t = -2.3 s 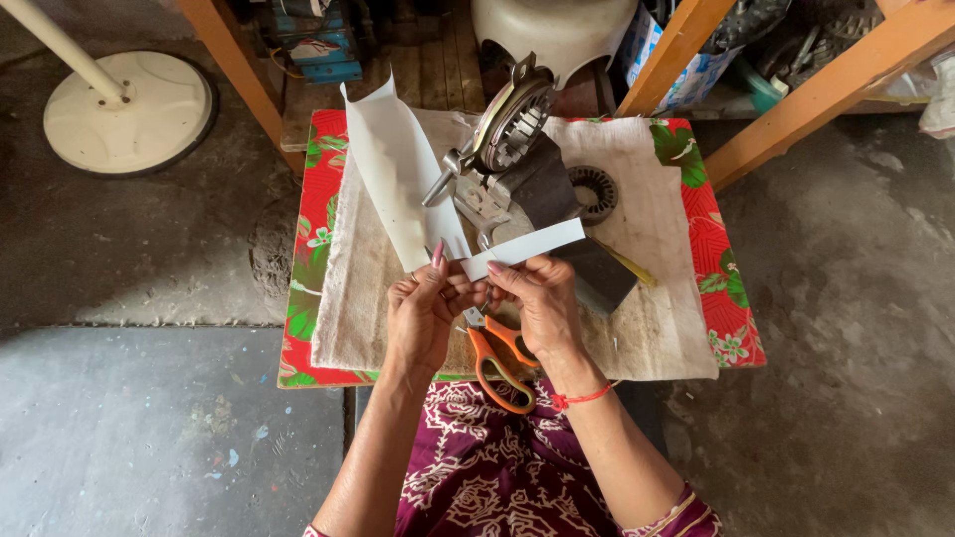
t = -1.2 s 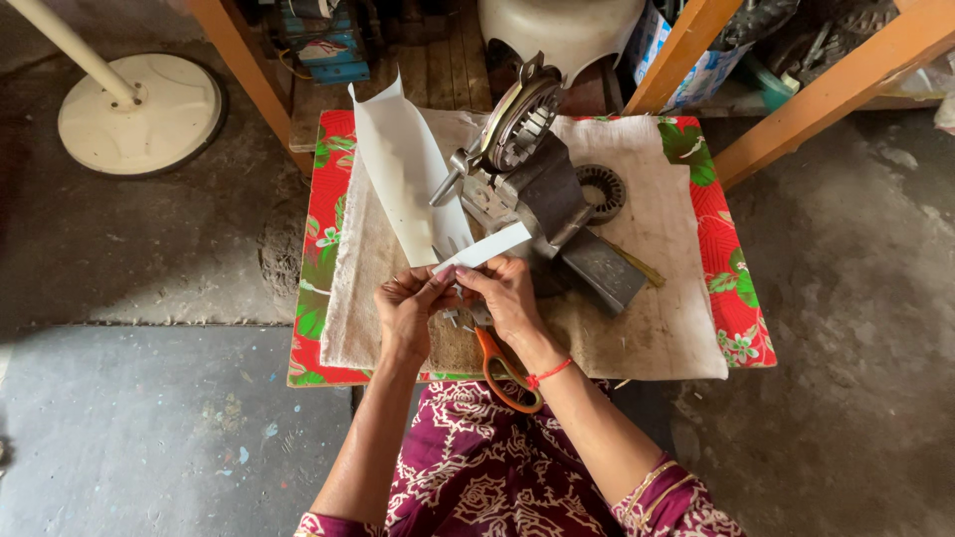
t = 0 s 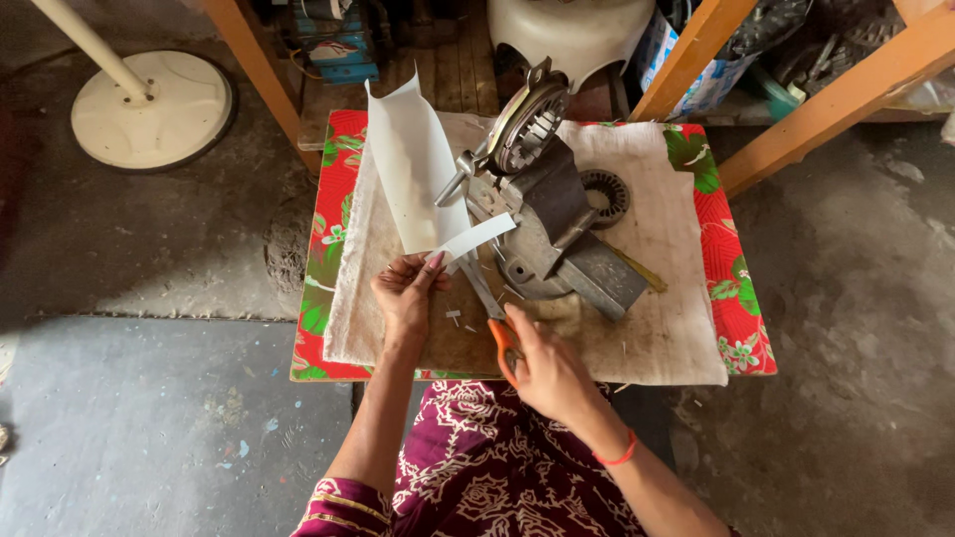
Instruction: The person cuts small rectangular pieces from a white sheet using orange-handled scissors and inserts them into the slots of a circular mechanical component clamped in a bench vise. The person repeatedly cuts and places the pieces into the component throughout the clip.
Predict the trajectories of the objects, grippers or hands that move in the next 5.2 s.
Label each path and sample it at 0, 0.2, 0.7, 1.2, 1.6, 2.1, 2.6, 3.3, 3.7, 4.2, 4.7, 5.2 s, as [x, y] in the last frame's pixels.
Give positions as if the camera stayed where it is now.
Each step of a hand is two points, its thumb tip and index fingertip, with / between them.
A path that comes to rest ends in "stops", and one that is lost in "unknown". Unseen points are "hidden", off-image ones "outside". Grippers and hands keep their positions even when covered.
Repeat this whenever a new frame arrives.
orange-handled scissors: [497, 322] [512, 332] [494, 318] [484, 301] [484, 300] [485, 299] [484, 299] [487, 306] [487, 306] [485, 302] [473, 303] [497, 286]
long white strip: [473, 239] [470, 237] [472, 237] [474, 237] [473, 236] [475, 236] [474, 236] [479, 243] [478, 244] [481, 247] [485, 257] [485, 257]
right hand: [518, 354]/[518, 309] [532, 372]/[526, 329] [514, 342]/[493, 335] [508, 320]/[483, 312] [503, 320]/[479, 313] [511, 321]/[485, 311] [508, 320]/[482, 315] [506, 325]/[485, 310] [505, 326]/[486, 314] [503, 321]/[482, 310] [488, 328]/[483, 316] [499, 312]/[504, 296]

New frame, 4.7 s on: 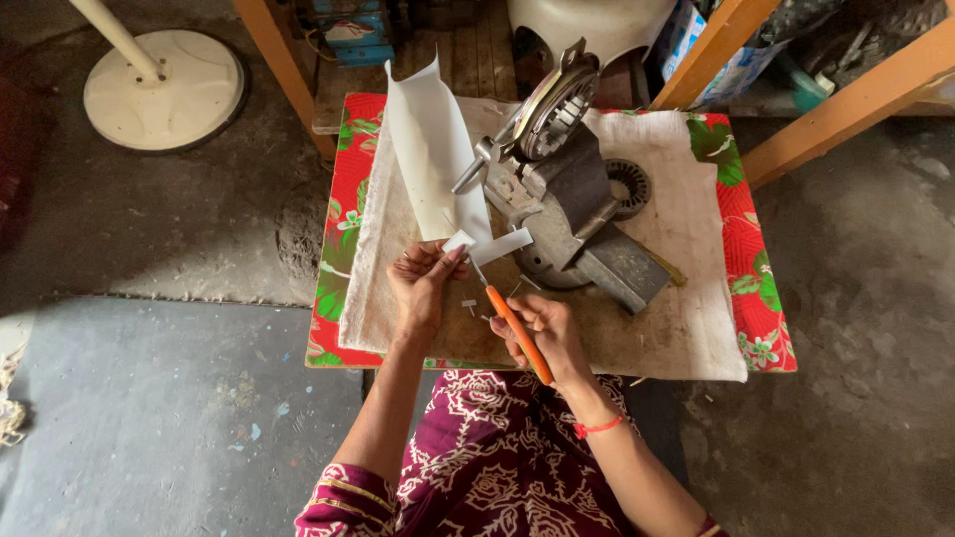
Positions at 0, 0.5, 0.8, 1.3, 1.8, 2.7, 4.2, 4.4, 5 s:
orange-handled scissors: [492, 294] [517, 277] [512, 276] [507, 295] [507, 296] [503, 308] [509, 303] [510, 298] [517, 292]
small folded white piece: [457, 242] [458, 242] [460, 241] [455, 240] [461, 236] [451, 247] [463, 248] [468, 253] [474, 255]
left hand: [454, 250]/[452, 245] [455, 248]/[456, 242] [453, 250]/[456, 244] [453, 248]/[448, 227] [455, 247]/[450, 234] [451, 251]/[451, 232] [461, 251]/[461, 236] [466, 255]/[467, 241] [471, 259]/[465, 232]
right hand: [504, 319]/[498, 306] [516, 303]/[521, 287] [512, 307]/[515, 289] [515, 329]/[511, 300] [510, 326]/[511, 296] [509, 342]/[507, 305] [520, 336]/[512, 310] [523, 332]/[515, 305] [526, 323]/[521, 298]

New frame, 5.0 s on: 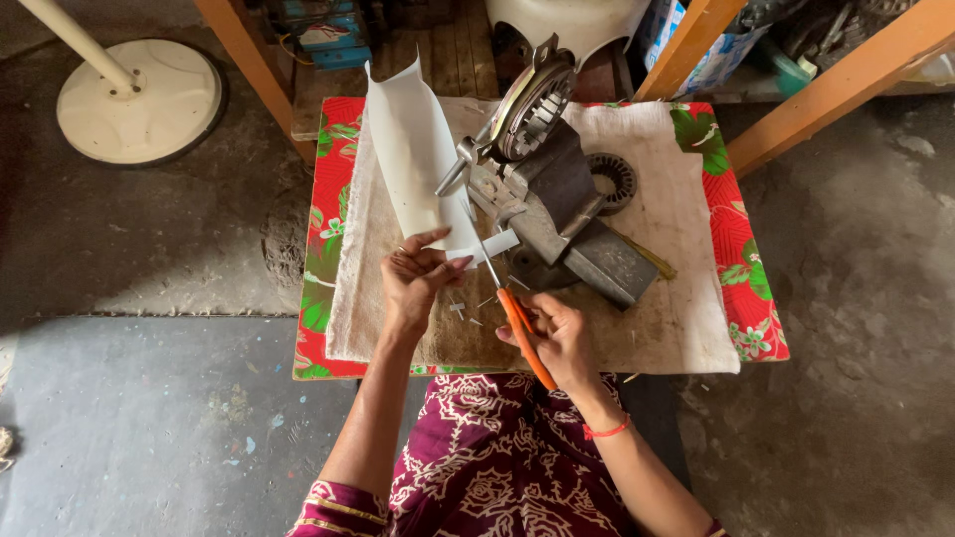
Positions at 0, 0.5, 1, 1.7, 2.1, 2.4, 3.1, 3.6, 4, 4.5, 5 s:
orange-handled scissors: [503, 294] [512, 295] [511, 298] [490, 306] stops
left hand: [455, 263]/[448, 235] [450, 250]/[445, 244] [440, 243]/[438, 239] [450, 253]/[449, 242] stops
right hand: [513, 324]/[507, 299] [511, 331]/[523, 290] [507, 345]/[521, 299] [486, 355]/[504, 302] [487, 351]/[501, 303] [488, 352]/[501, 302] [493, 348]/[493, 306] [494, 349]/[495, 305] [495, 350]/[495, 307] [498, 347]/[496, 309] [504, 338]/[495, 307]

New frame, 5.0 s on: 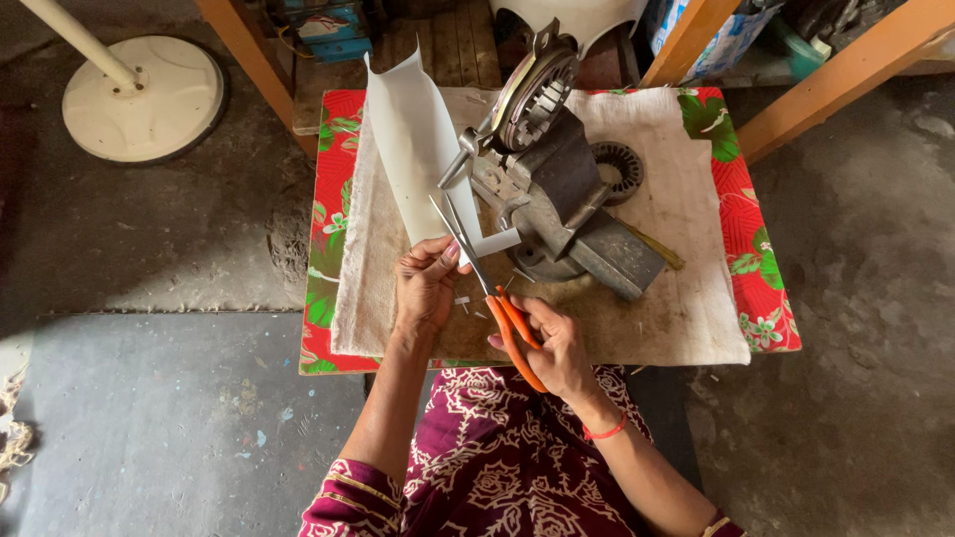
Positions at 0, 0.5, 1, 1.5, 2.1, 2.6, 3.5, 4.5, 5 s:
orange-handled scissors: [494, 298] [494, 294] [521, 309] [530, 316] stops
long white strip: [491, 243] [491, 243] [491, 243] [487, 252] [482, 262] [483, 257] [489, 268] [502, 255] [526, 244]
small folded white piece: [457, 254] [459, 255] [416, 235] [428, 238] [449, 253] [460, 243] [451, 245] [462, 245] [488, 249]
left hand: [452, 248]/[452, 240] [456, 250]/[458, 242] [401, 236]/[404, 229] [427, 243]/[422, 226] [438, 252]/[438, 249] [458, 247]/[450, 234] [445, 245]/[439, 236] [454, 244]/[456, 240] [479, 255]/[471, 247]
right hand: [507, 332]/[497, 300] [502, 328]/[493, 300] [551, 326]/[536, 290] [500, 247]/[485, 233] [486, 258]/[489, 254] [498, 251]/[491, 235] [467, 283]/[497, 278] [499, 256]/[501, 246] [505, 253]/[509, 244]

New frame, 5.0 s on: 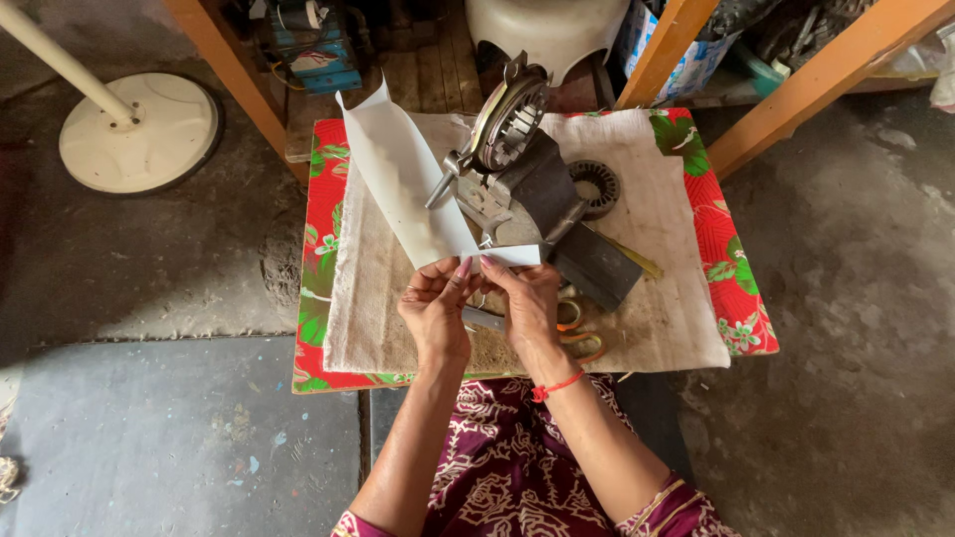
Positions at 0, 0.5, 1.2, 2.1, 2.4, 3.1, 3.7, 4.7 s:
orange-handled scissors: [516, 328] [516, 328] [516, 328] [516, 328] [516, 328] [516, 328] [513, 325] [536, 348]
long white strip: [506, 257] [506, 253] [500, 255] [498, 258] [497, 258] [497, 259] [462, 254] [454, 244]
left hand: [461, 269]/[454, 262] [465, 267]/[464, 261] [463, 270]/[462, 267] [462, 273]/[462, 272] [465, 273]/[467, 268] [466, 268]/[468, 269] [438, 264]/[439, 269] [429, 259]/[430, 259]
right hand: [485, 265]/[489, 257] [490, 261]/[489, 255] [490, 259]/[485, 259] [486, 265]/[485, 260] [486, 267]/[483, 263] [483, 266]/[480, 262] [518, 311]/[518, 290] [558, 385]/[552, 344]

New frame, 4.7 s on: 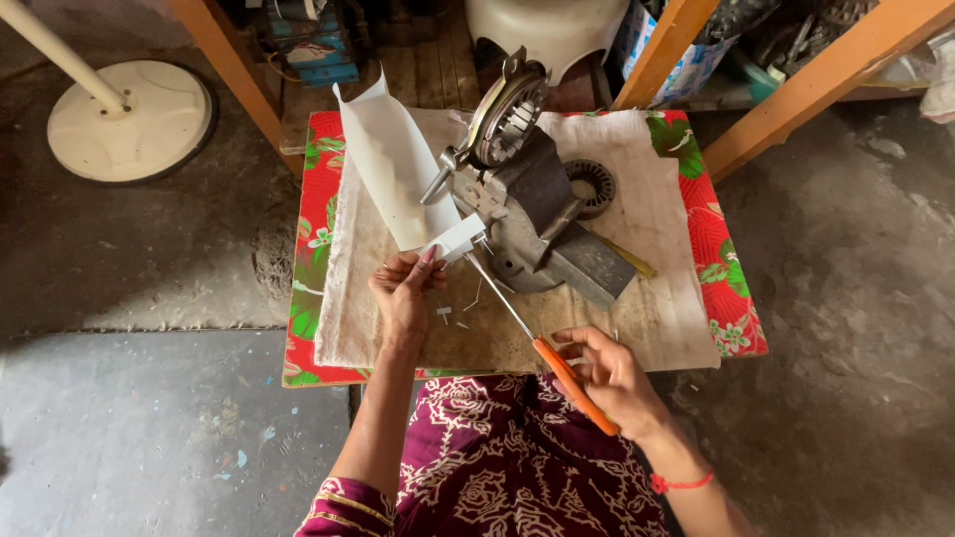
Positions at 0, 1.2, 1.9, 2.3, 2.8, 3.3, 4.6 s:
orange-handled scissors: [537, 343] [483, 297] [484, 293] [484, 293] [484, 294] [487, 300] [510, 328]
left hand: [430, 253]/[432, 254] [431, 257]/[434, 259] [432, 259]/[434, 261] [433, 259]/[434, 260] [432, 257]/[433, 262] [434, 258]/[436, 260] [478, 292]/[485, 286]
right hand: [558, 381]/[552, 341] [501, 314]/[482, 308] [504, 313]/[485, 306] [502, 313]/[484, 312] [502, 315]/[483, 310] [501, 324]/[488, 319] [508, 287]/[495, 276]

